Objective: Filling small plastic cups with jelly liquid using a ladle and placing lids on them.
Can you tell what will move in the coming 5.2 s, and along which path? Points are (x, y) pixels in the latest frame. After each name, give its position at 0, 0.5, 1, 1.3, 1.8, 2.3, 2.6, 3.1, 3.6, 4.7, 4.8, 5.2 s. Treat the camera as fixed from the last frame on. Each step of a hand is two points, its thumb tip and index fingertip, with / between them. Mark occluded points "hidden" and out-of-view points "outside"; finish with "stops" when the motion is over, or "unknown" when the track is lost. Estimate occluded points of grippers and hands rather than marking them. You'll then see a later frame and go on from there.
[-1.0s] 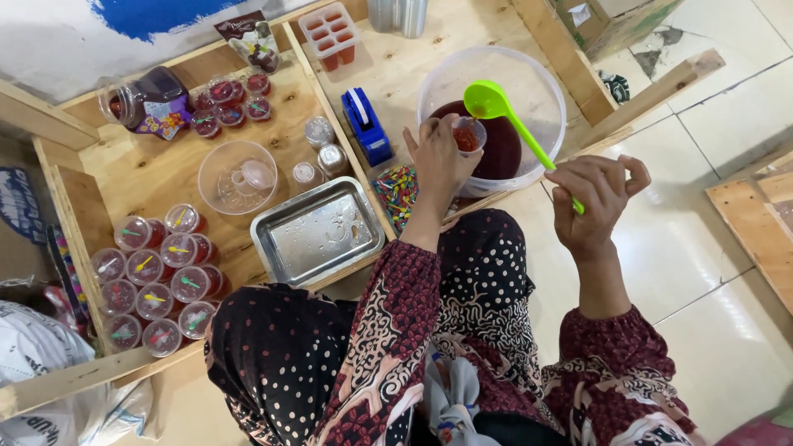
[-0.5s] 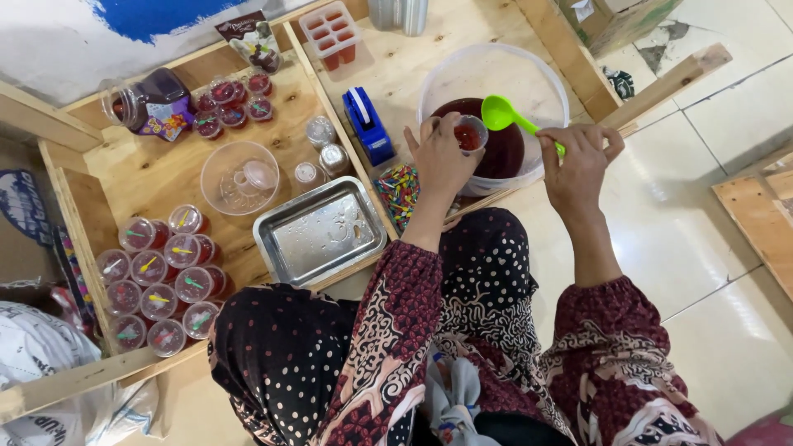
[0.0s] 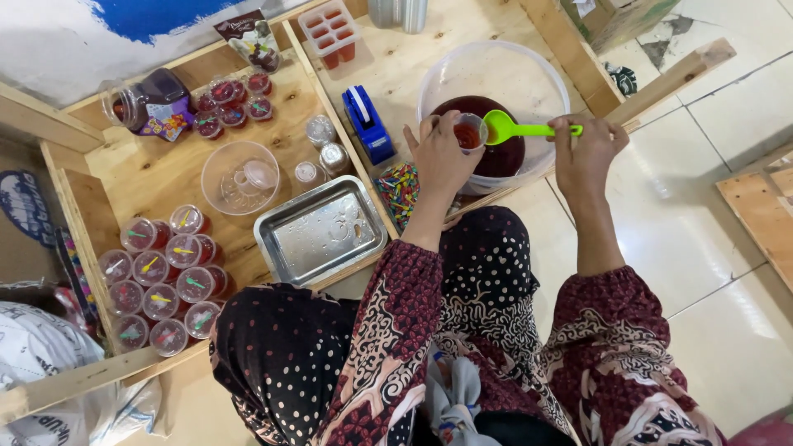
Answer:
green plastic ladle: (525, 129) (546, 119) (510, 146) (526, 123) (520, 129) (544, 120) (521, 132) (523, 122) (521, 130) (521, 135) (528, 124) (516, 135)
right hand: (555, 117)/(554, 124) (606, 133)/(589, 137) (529, 206)/(530, 188) (546, 137)/(548, 134) (543, 120)/(547, 124) (599, 129)/(583, 133) (562, 168)/(550, 170) (545, 136)/(545, 134) (544, 121)/(547, 123) (540, 204)/(542, 181) (548, 174)/(549, 165) (528, 134)/(534, 132)

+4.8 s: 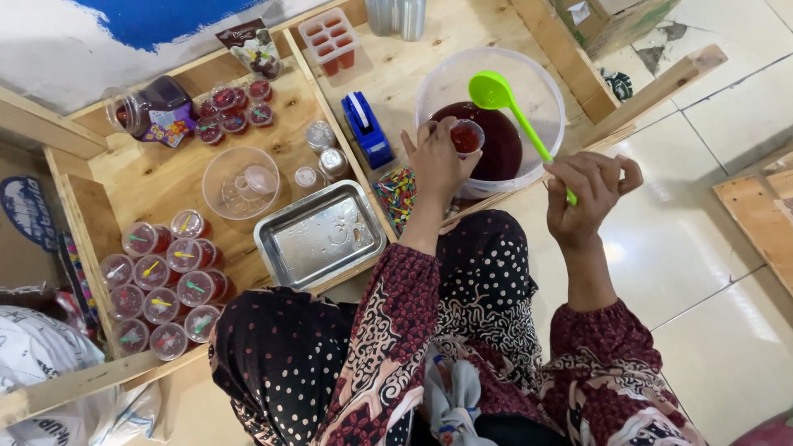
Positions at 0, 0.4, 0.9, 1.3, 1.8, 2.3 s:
green plastic ladle: (524, 126) (514, 137) (532, 124) (520, 131) (543, 147) (536, 162)
right hand: (544, 175)/(546, 166) (525, 136)/(532, 134) (572, 125)/(565, 126) (553, 178)/(549, 165) (549, 203)/(551, 185) (588, 194)/(576, 186)

